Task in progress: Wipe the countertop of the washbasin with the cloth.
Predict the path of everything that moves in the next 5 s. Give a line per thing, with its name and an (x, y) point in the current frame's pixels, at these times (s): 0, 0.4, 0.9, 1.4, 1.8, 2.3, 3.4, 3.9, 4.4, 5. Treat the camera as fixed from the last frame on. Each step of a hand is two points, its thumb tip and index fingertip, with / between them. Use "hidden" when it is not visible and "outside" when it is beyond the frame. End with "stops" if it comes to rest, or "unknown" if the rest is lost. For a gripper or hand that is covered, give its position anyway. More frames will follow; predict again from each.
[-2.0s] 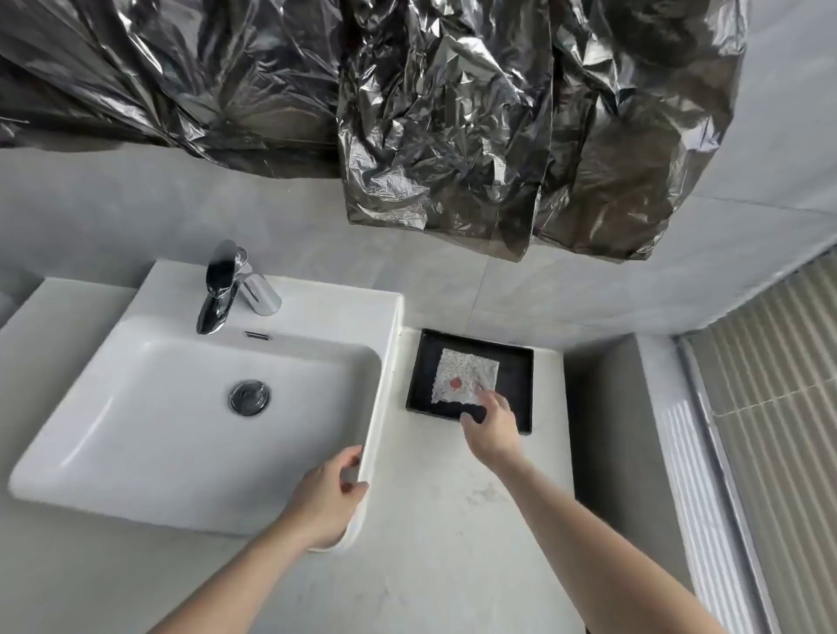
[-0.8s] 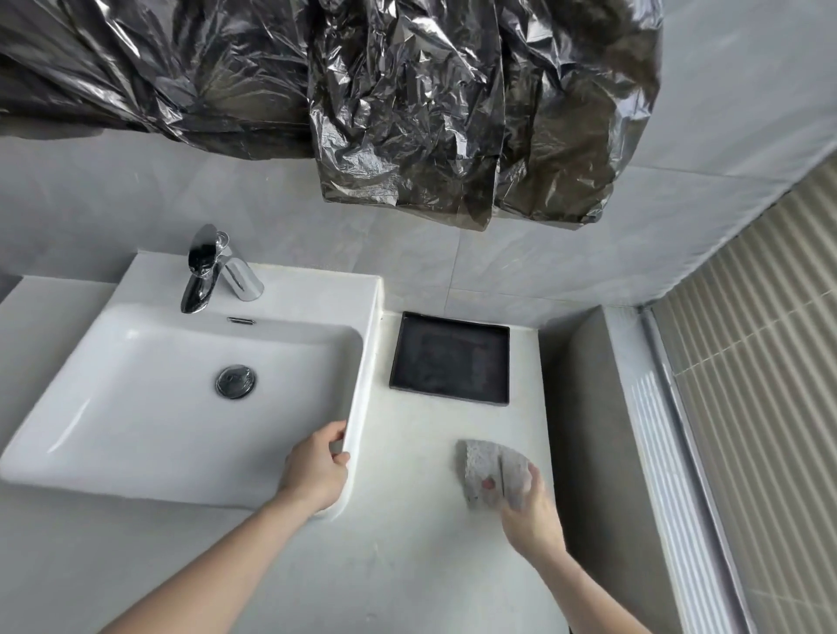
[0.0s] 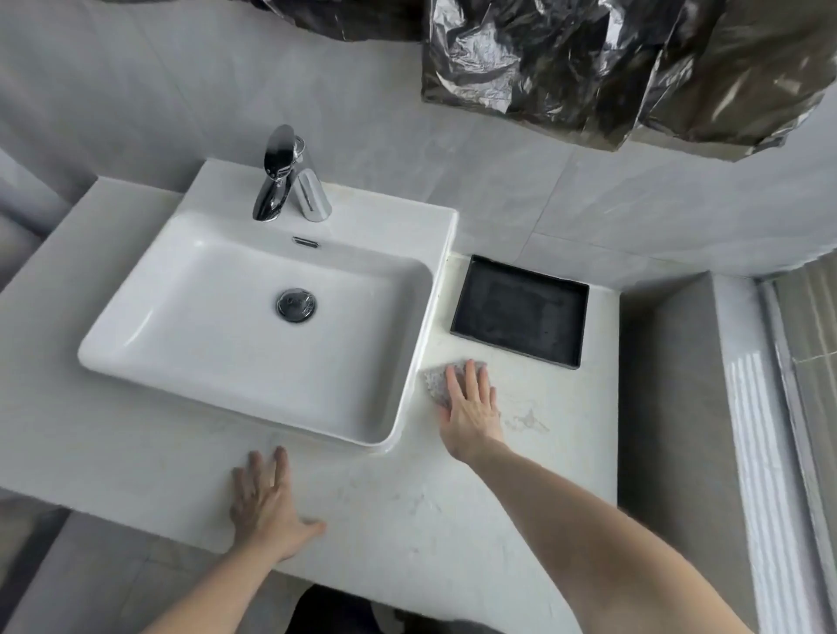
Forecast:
small gray cloth: (451, 383) (524, 391) (461, 376) (594, 411) (487, 374) (553, 385) (446, 405) (599, 483) (432, 443) (585, 516)
right hand: (447, 402)/(455, 366) (522, 409)/(530, 378) (466, 394)/(464, 361) (585, 425)/(595, 402) (481, 392)/(485, 362) (550, 404)/(558, 379) (426, 420)/(437, 391) (566, 485)/(596, 469) (406, 466)/(421, 428) (553, 523)/(577, 496)

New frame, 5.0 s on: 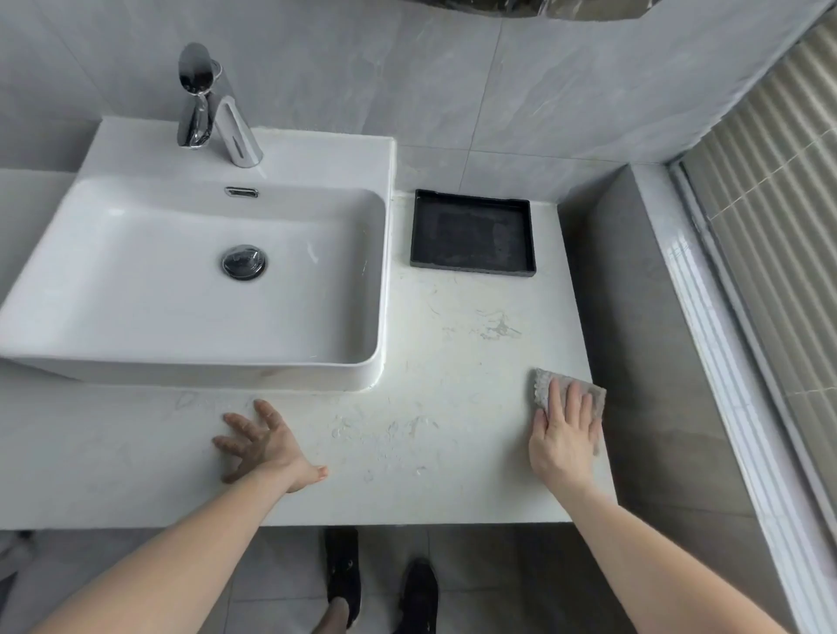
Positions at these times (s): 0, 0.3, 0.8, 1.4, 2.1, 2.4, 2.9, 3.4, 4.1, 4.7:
small gray cloth: (568, 399) (440, 432) (584, 447) (488, 454) (438, 433) (464, 472) (520, 418) (509, 461) (398, 479) (501, 440)
left hand: (336, 471)/(258, 398) (335, 474)/(259, 398) (335, 474)/(259, 398) (335, 474)/(257, 396) (334, 473)/(257, 395) (334, 474)/(260, 394) (335, 473)/(259, 394) (335, 473)/(259, 395) (318, 475)/(262, 412) (159, 492)/(101, 428)
right hand: (542, 410)/(558, 383) (421, 460)/(426, 414) (564, 466)/(574, 429) (486, 479)/(495, 430) (459, 456)/(439, 405) (470, 498)/(469, 452) (530, 440)/(530, 401) (518, 488)/(523, 443) (398, 510)/(405, 461) (501, 461)/(511, 432)

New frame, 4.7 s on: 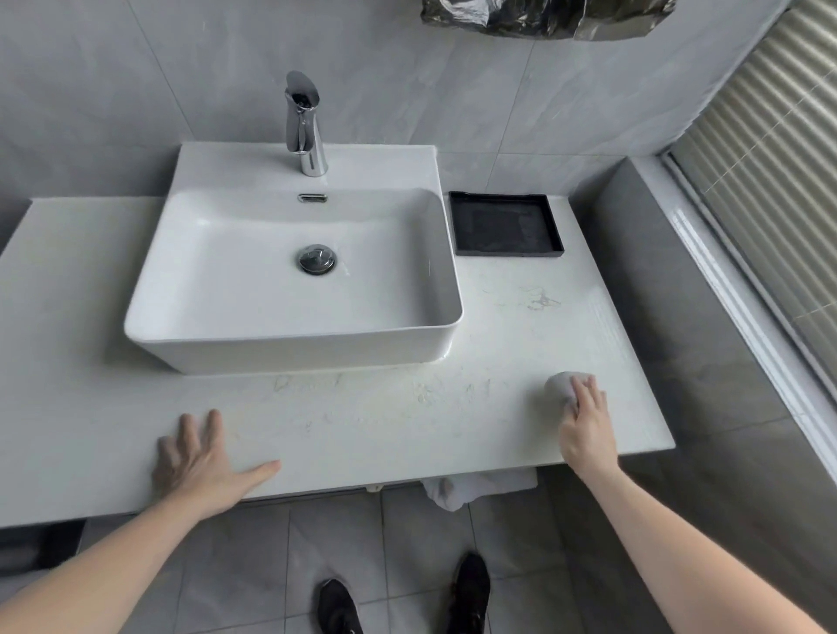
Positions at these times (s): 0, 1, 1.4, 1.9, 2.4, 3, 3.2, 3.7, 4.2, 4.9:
small gray cloth: (568, 388) (551, 386) (401, 397) (489, 356) (440, 385) (399, 415) (493, 397) (339, 463) (447, 389) (227, 470)
left hand: (285, 457)/(213, 412) (293, 461)/(216, 416) (292, 458)/(211, 409) (292, 457)/(209, 410) (290, 456)/(211, 411) (287, 459)/(209, 413) (286, 456)/(205, 411) (285, 459)/(206, 410) (167, 455)/(140, 411) (102, 490)/(54, 432)
right hand: (572, 404)/(574, 381) (550, 401)/(554, 377) (399, 429)/(393, 385) (501, 363)/(492, 344) (419, 410)/(432, 372) (391, 432)/(403, 394) (482, 406)/(503, 380) (332, 486)/(329, 440) (443, 402)/(457, 377) (235, 506)/(217, 448)

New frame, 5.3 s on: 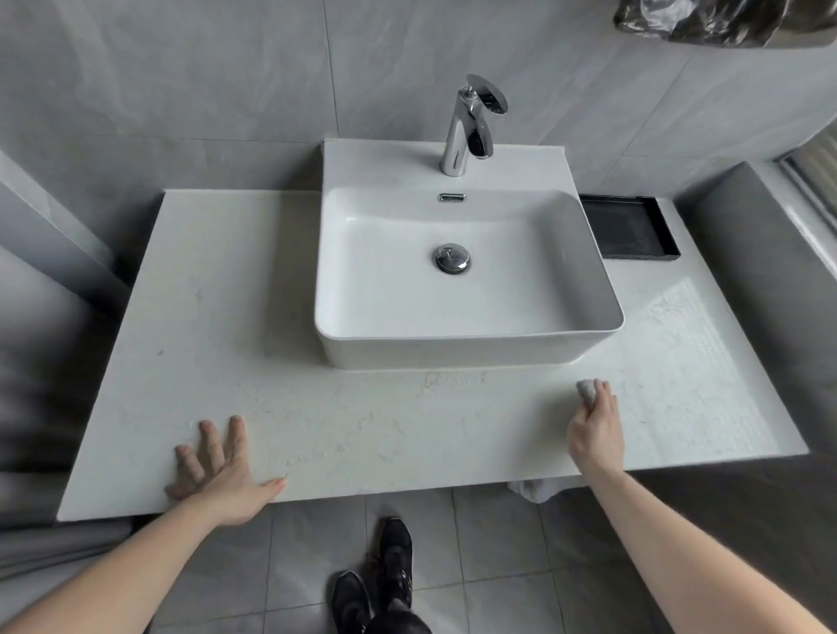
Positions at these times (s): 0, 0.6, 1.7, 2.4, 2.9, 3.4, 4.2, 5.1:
small gray cloth: (588, 392) (445, 380) (418, 397) (471, 401) (242, 450) (442, 433) (230, 470) (89, 485)
left hand: (291, 478)/(238, 421) (290, 477)/(237, 416) (288, 477)/(235, 417) (113, 453)/(91, 423) (88, 470)/(101, 441) (92, 469)/(109, 437) (93, 467)/(110, 436) (93, 472)/(111, 447)
right hand: (589, 408)/(576, 394) (431, 400)/(457, 375) (415, 437)/(422, 380) (469, 420)/(478, 395) (245, 507)/(232, 441) (439, 455)/(448, 425) (238, 476)/(240, 437) (93, 522)/(84, 472)

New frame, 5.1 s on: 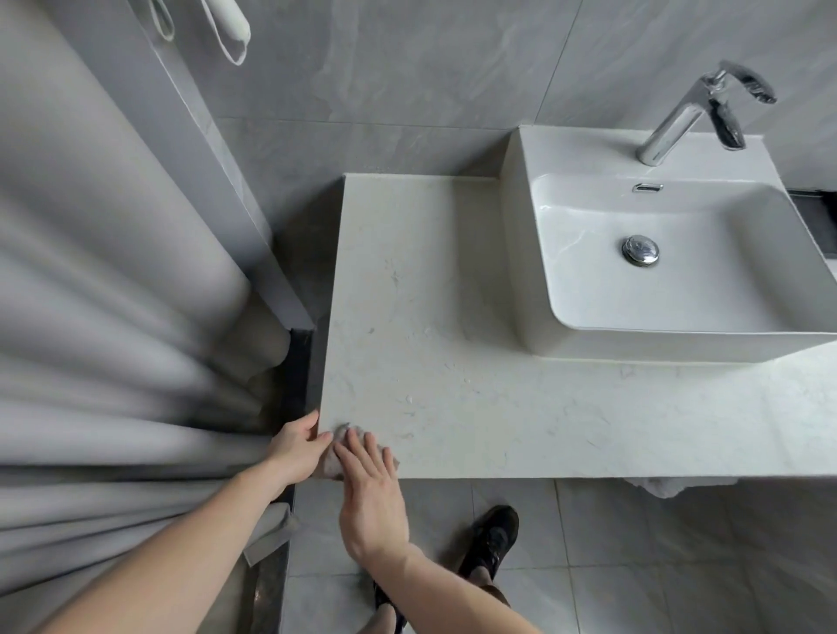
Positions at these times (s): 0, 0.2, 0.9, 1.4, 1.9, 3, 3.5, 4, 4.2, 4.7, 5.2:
small gray cloth: (345, 448) (402, 434) (402, 383) (439, 417) (439, 378) (387, 333) (416, 313) (406, 312) (331, 327) (465, 274) (349, 295)
left hand: (329, 437)/(340, 415) (332, 435)/(335, 410) (329, 436)/(336, 410) (329, 435)/(338, 416) (328, 432)/(340, 416) (326, 435)/(342, 413) (330, 408)/(339, 396) (325, 361)/(324, 360) (325, 361)/(329, 358) (329, 355)/(330, 364) (332, 357)/(333, 367)
right hand: (355, 482)/(338, 437) (418, 437)/(408, 406) (409, 422)/(403, 373) (467, 448)/(440, 406) (451, 409)/(449, 366) (407, 377)/(390, 327) (440, 326)/(413, 297) (417, 345)/(407, 312) (345, 339)/(325, 318) (480, 282)/(466, 265) (359, 323)/(344, 293)

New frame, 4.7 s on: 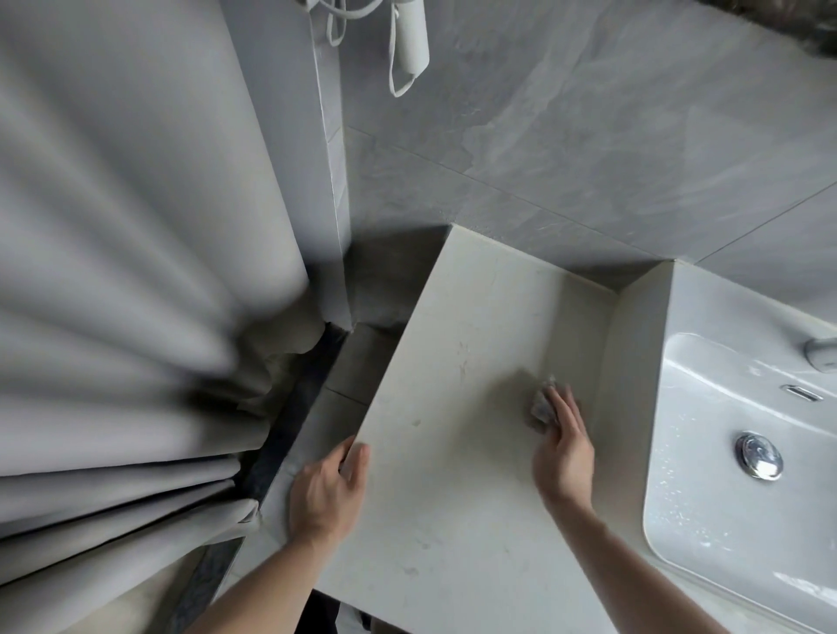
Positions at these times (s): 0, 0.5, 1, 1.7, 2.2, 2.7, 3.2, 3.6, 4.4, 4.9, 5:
small gray cloth: (545, 404) (408, 372) (527, 354) (383, 351) (566, 344) (396, 343) (569, 335) (460, 291) (581, 299) (437, 261) (451, 266)
left hand: (363, 442)/(359, 441) (364, 443)/(361, 445) (361, 445)/(353, 450) (362, 446)/(357, 453) (361, 446)/(357, 458) (361, 446)/(359, 456) (360, 446)/(358, 456) (362, 446)/(363, 452) (362, 445)/(362, 449) stops
right hand: (560, 425)/(550, 393) (408, 410)/(404, 367) (541, 377)/(530, 342) (393, 368)/(375, 343) (565, 365)/(567, 341) (410, 374)/(391, 338) (578, 353)/(584, 329) (461, 315)/(471, 289) (567, 315)/(581, 298) (440, 282)/(435, 256) (456, 286)/(454, 261)

